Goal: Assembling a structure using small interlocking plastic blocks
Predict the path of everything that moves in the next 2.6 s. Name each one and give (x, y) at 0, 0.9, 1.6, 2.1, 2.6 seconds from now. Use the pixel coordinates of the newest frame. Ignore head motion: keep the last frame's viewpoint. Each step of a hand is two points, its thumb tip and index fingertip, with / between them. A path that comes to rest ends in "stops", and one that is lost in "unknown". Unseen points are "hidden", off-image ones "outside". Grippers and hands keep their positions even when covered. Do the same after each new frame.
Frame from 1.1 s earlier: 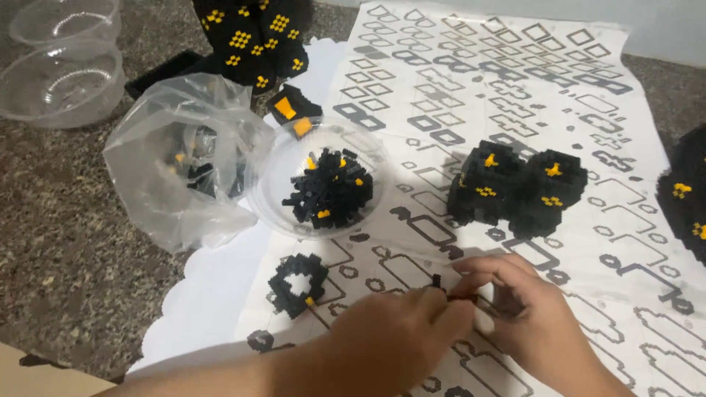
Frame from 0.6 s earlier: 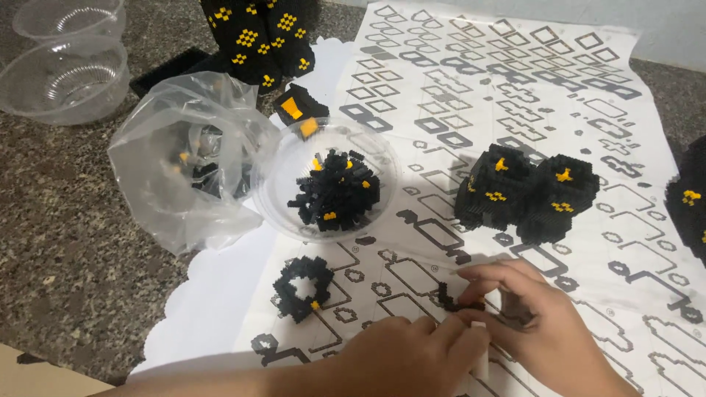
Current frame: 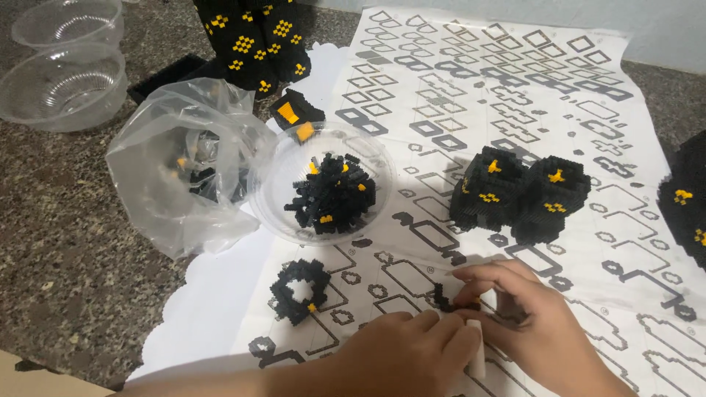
small white plastic hammer: (474, 350) (452, 290) (444, 260) (435, 266) (435, 266)
small partly built black block piece: (449, 302) (463, 304) (444, 306) (444, 312) (447, 308)
left hand: (467, 358)/(463, 350) (432, 308)/(443, 288) (418, 286)/(441, 237) (331, 162)/(341, 145) (304, 150)/(314, 150)
right hand: (478, 318)/(456, 278) (456, 316)/(452, 281) (452, 325)/(452, 288) (443, 330)/(445, 310) (451, 321)/(448, 303)

